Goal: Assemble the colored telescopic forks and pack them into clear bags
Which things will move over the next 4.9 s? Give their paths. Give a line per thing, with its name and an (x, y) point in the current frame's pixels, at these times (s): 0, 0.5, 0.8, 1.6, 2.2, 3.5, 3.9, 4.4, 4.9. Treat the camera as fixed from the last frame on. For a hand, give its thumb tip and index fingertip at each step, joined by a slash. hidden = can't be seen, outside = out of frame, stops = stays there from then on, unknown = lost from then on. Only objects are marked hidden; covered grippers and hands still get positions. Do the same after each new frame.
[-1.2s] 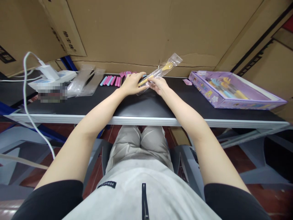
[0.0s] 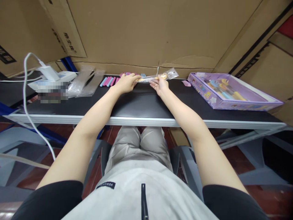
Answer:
yellow telescopic fork in clear bag: (151, 78) (144, 80) (142, 81) (133, 84) (135, 87) (137, 92) (131, 91) (126, 93) (124, 93)
left hand: (135, 83)/(142, 78) (138, 87)/(143, 77) (135, 85)/(142, 79) (130, 86)/(136, 83) (130, 90)/(138, 85) (144, 91)/(144, 81) (160, 90)/(156, 81) (155, 91)/(152, 86) (153, 92)/(154, 85)
right hand: (155, 73)/(155, 76) (147, 77)/(148, 77) (146, 77)/(147, 77) (159, 80)/(159, 77) (162, 82)/(162, 79) (161, 84)/(162, 81) (162, 84)/(163, 82) (178, 80)/(176, 79) unknown

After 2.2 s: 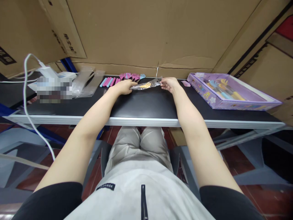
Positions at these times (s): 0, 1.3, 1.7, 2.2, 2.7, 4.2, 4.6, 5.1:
yellow telescopic fork in clear bag: (135, 87) (137, 92) (131, 92) (125, 93) stops
small pink label card: (186, 83) (186, 83) (186, 83) hidden hidden (160, 80) (157, 86) (154, 88)
left hand: (130, 90)/(138, 86) (144, 92)/(144, 82) (159, 91)/(156, 81) (154, 91)/(151, 86) (152, 92)/(154, 86) (153, 92)/(155, 89) (153, 92)/(155, 89) (152, 93)/(152, 84)
right hand: (161, 82)/(162, 79) (161, 85)/(162, 82) (161, 84)/(162, 82) (177, 80)/(176, 79) unknown

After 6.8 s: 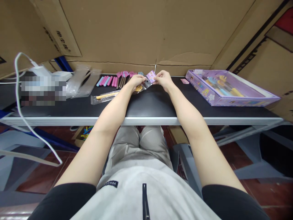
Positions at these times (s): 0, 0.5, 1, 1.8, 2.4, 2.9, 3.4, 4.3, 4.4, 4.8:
yellow telescopic fork in clear bag: (117, 94) (117, 93) (117, 93) (117, 94) (116, 94) (117, 94) (118, 93) (147, 91) (147, 91) (148, 85)
small pink label card: (152, 77) (151, 78) (150, 79) (148, 82) (146, 85) (147, 84) (147, 83) (166, 79) (166, 79) (162, 69)
right hand: (150, 78)/(156, 74) (152, 81)/(156, 76) (151, 82)/(153, 77) (149, 83)/(149, 78) (148, 83)/(146, 80) (149, 74)/(148, 71) (149, 85)/(151, 83) (167, 79)/(167, 77) (167, 79)/(167, 76) (165, 77)/(168, 70)

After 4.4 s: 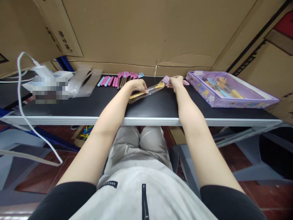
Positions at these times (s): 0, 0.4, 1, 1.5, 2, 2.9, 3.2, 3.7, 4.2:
yellow telescopic fork in clear bag: (148, 91) (149, 86) (142, 73) (139, 73) (140, 74) (159, 67) (211, 69) (225, 85) (226, 85)
small pink label card: (167, 80) (163, 70) (129, 56) (123, 56) (124, 58) (143, 59) (195, 64) hidden hidden
left hand: (146, 94)/(147, 92) (148, 90)/(147, 88) (145, 75)/(145, 75) (145, 78)/(144, 75) (147, 80)/(146, 75) (148, 80)/(149, 82) (150, 84)/(149, 87) stops
right hand: (168, 80)/(168, 77) (166, 78)/(169, 71) (148, 79)/(150, 77) (146, 86)/(146, 77) (145, 86)/(145, 81) (167, 73)/(164, 69) (220, 78)/(221, 69) (232, 92)/(236, 86) (230, 95)/(236, 91)

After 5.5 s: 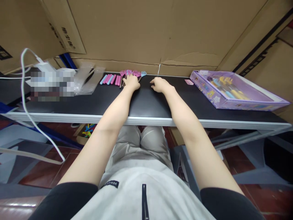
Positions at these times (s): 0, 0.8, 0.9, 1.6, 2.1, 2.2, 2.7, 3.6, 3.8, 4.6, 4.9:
blue fork head with metal rod: (141, 76) (157, 84) (158, 84) (158, 85) (158, 85) (158, 85) (159, 84) stops
light blue fork handle: (110, 79) (110, 79) (110, 79) (110, 79) (111, 75) (113, 72) (119, 74) (132, 76) (132, 76) (130, 75) (129, 76)
left hand: (137, 86)/(135, 80) (144, 85)/(145, 86) (135, 81)/(136, 80) (112, 82)/(105, 76) (117, 74)/(111, 74) (116, 70)/(114, 73) unknown
right hand: (152, 87)/(149, 83) (153, 87)/(150, 86) (153, 87)/(150, 86) (152, 88)/(149, 86) (152, 87)/(149, 86) (152, 87)/(149, 86) (153, 87)/(150, 86) (153, 84)/(150, 82) (153, 84)/(150, 82) (149, 82)/(148, 83) (147, 84)/(147, 84)

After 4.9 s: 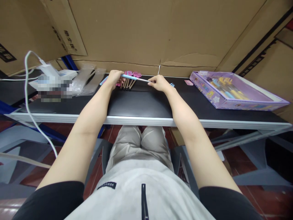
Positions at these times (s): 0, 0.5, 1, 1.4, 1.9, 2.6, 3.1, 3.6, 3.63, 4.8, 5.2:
blue fork head with metal rod: (160, 83) (160, 83) (159, 84) (158, 83) (157, 83) (161, 81) (161, 81) (160, 77) (160, 77) (161, 78) (156, 77)
light blue fork handle: (129, 77) (129, 77) (130, 76) (131, 76) (131, 75) (128, 75) (130, 75) (132, 76) (132, 76) (142, 80) (145, 91)
right hand: (147, 84)/(147, 85) (145, 84)/(148, 87) (147, 84)/(150, 87) (143, 84)/(150, 86) (145, 82)/(145, 83) (151, 82)/(151, 80) (150, 81)/(152, 83) (153, 77)/(152, 81) (153, 77)/(152, 81) (153, 78)/(153, 82) (153, 80)/(150, 78)

